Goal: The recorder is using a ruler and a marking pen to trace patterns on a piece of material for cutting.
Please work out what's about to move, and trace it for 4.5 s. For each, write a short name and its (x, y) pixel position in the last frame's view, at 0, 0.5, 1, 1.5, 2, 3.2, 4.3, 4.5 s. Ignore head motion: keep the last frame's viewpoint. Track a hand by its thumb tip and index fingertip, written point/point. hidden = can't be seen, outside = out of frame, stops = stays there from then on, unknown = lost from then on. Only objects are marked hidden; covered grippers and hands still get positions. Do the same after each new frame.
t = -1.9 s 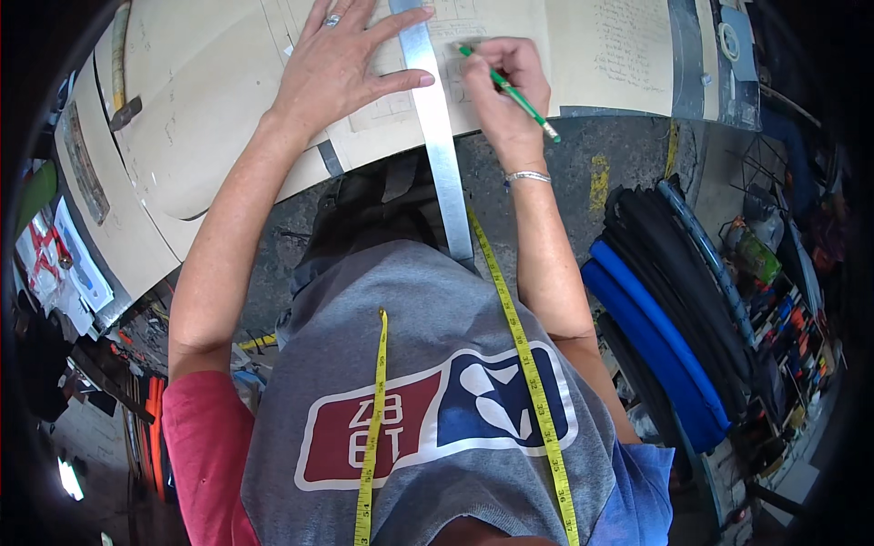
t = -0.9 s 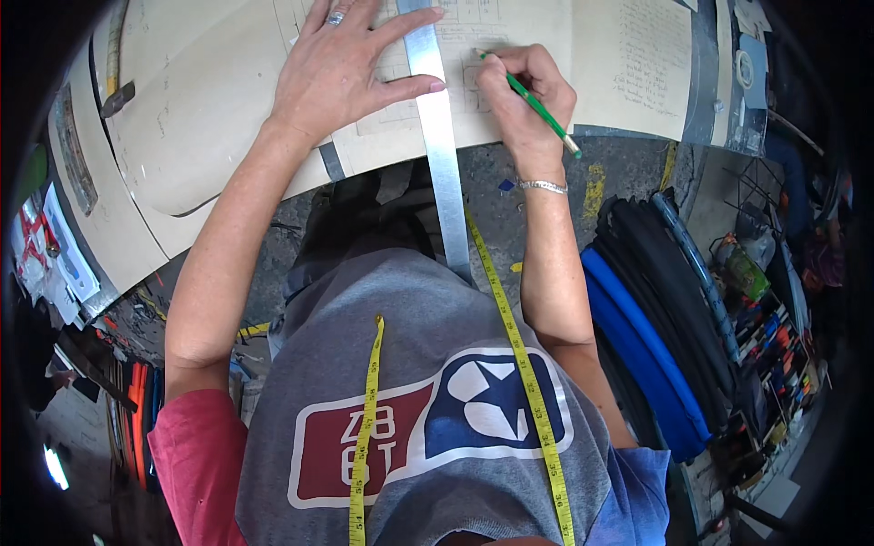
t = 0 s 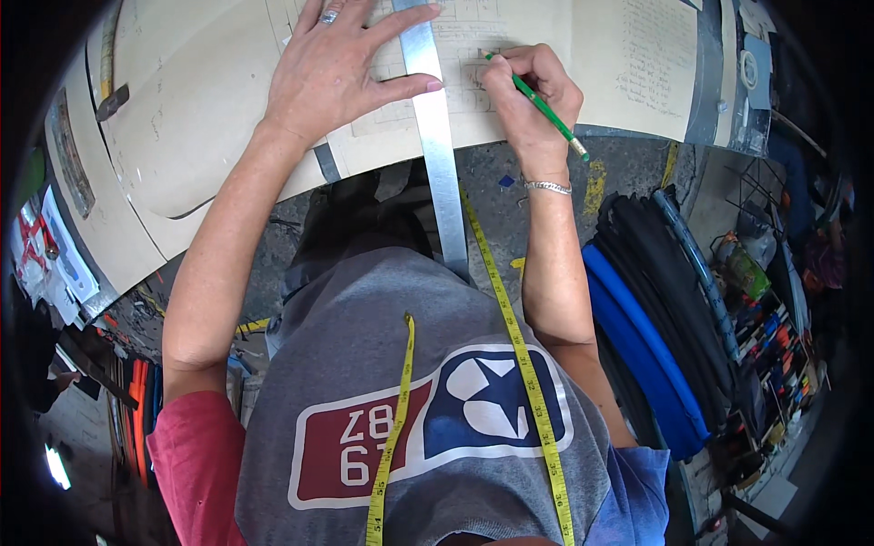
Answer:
right hand: (495, 63)/(506, 74) (495, 65)/(506, 76) (503, 64)/(516, 77) (512, 62)/(523, 73) (510, 66)/(521, 77) (487, 70)/(499, 82) stops

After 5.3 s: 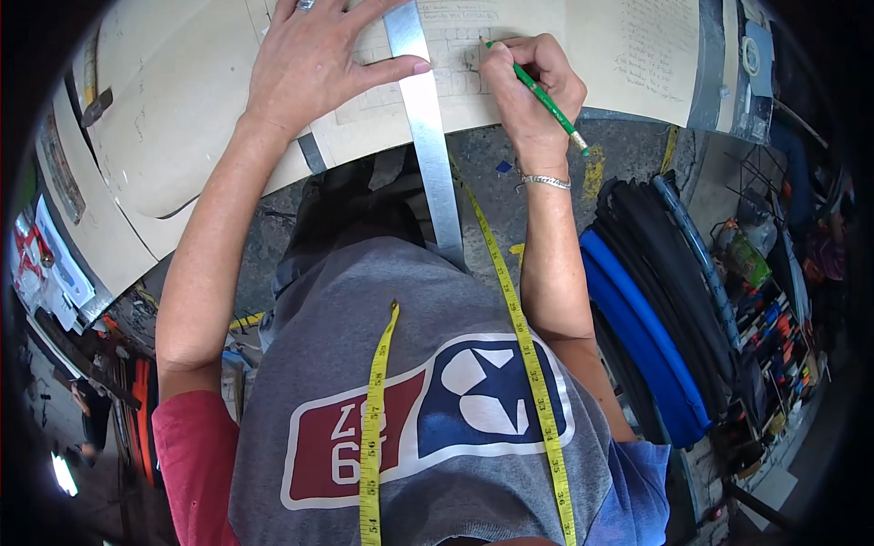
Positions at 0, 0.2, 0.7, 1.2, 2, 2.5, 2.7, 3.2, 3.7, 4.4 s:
right hand: (496, 51)/(511, 64) (507, 50)/(517, 64) (509, 53)/(519, 66) (487, 50)/(502, 53) (482, 45)/(494, 55) (481, 45)/(493, 56) (485, 46)/(496, 57) (493, 47)/(505, 58) (495, 47)/(504, 60) (503, 47)/(514, 60)

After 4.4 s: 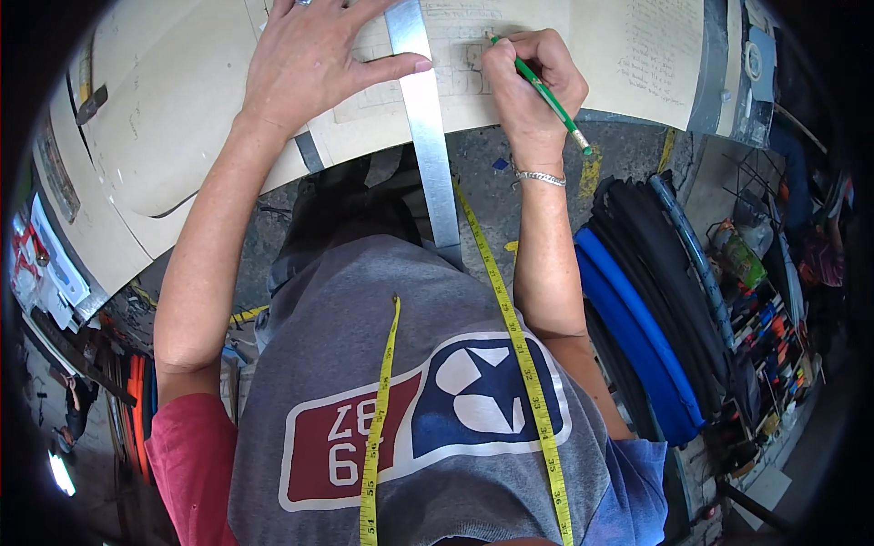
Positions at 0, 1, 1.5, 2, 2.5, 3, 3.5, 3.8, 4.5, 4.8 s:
green pencil: (539, 89) (540, 81) (540, 62) (542, 64) (510, 80) (512, 84) (513, 82) (499, 80) stops
long steel ruler: (422, 105) (409, 23) (397, 37) (422, 52) (434, 81) (434, 87) (434, 95) stops
left hand: (421, 70)/outside (439, 77)/outside (416, 66)/outside (428, 73)/outside (434, 66)/outside unknown
right hand: (505, 44)/(516, 57) (520, 44)/(527, 49) (513, 24)/(526, 30) (514, 28)/(526, 32) (472, 45)/(487, 56) (467, 49)/(480, 58) (476, 43)/(487, 53) (458, 44)/(472, 53) (455, 49)/(480, 63) (459, 52)/(473, 59)

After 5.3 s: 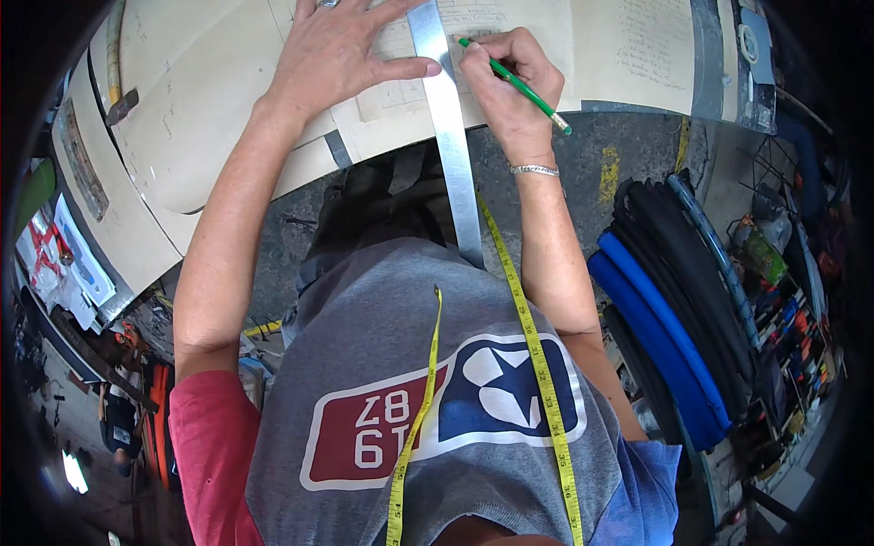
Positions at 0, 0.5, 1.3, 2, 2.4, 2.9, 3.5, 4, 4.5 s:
green pencil: (515, 82) (504, 81) (515, 69) (515, 82) (515, 82) (537, 73) (528, 70) (544, 68) (509, 83)
long steel ruler: (445, 105) (445, 107) (433, 106) hidden hidden (436, 94) (427, 33) (430, 67) (434, 91)
left hand: (443, 74)/outside (429, 72)/(417, 11) (429, 79)/outside unknown
right hand: (475, 48)/(486, 55) (464, 49)/(477, 56) (472, 43)/(486, 42) (472, 47)/(485, 55) (472, 47)/(484, 54) (492, 32)/(504, 41) (504, 36)/(509, 40) (519, 32)/(533, 35) (470, 55)/(485, 59)

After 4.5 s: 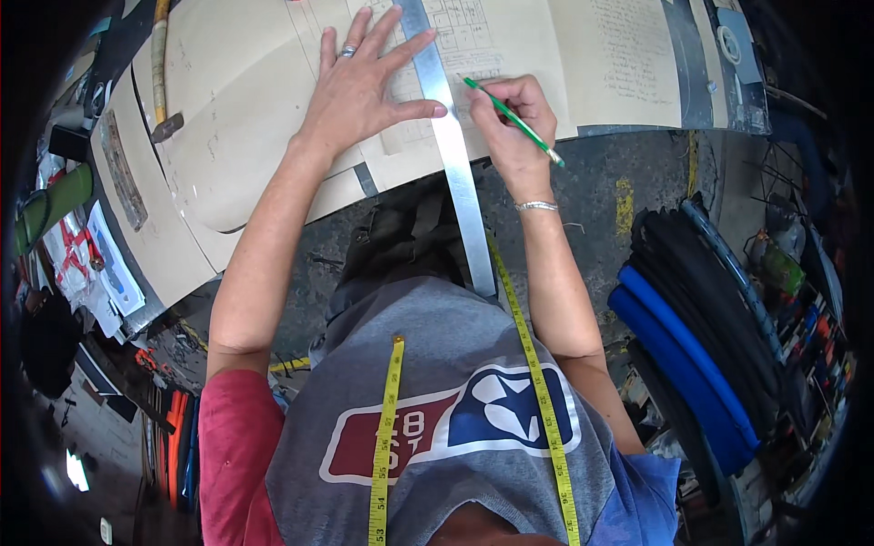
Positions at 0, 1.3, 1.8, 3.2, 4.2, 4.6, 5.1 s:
green pencil: (512, 117) (489, 120) (501, 122) (502, 122) (511, 108) (503, 121) (495, 117)
long steel ruler: (448, 128) (441, 140) (448, 143) hidden (437, 147) (428, 141) (426, 136)
left hand: (449, 112)/(431, 31) (458, 122)/(450, 29) (446, 113)/(429, 38) unknown
right hand: (476, 94)/(489, 97) (461, 95)/(474, 103) (461, 95)/(474, 103) (467, 90)/(478, 98) (473, 77)/(481, 79) (457, 94)/(471, 93) (449, 90)/(464, 96)

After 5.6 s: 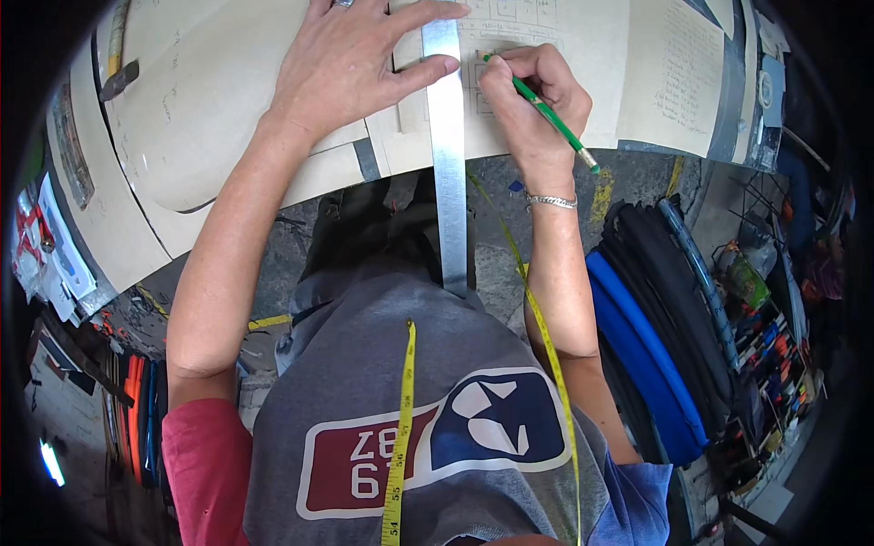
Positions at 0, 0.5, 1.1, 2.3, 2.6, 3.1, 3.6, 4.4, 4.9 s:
green pencil: (541, 108) (539, 110) (544, 111) (556, 114) (556, 114) (560, 115) (541, 121) stops
right hand: (494, 65)/(507, 74) (494, 64)/(507, 74) (501, 62)/(514, 75) (514, 65)/(526, 78) (517, 66)/(529, 78) (523, 69)/(532, 81) (496, 77)/(508, 87) (491, 76)/(505, 87) (497, 71)/(509, 84)

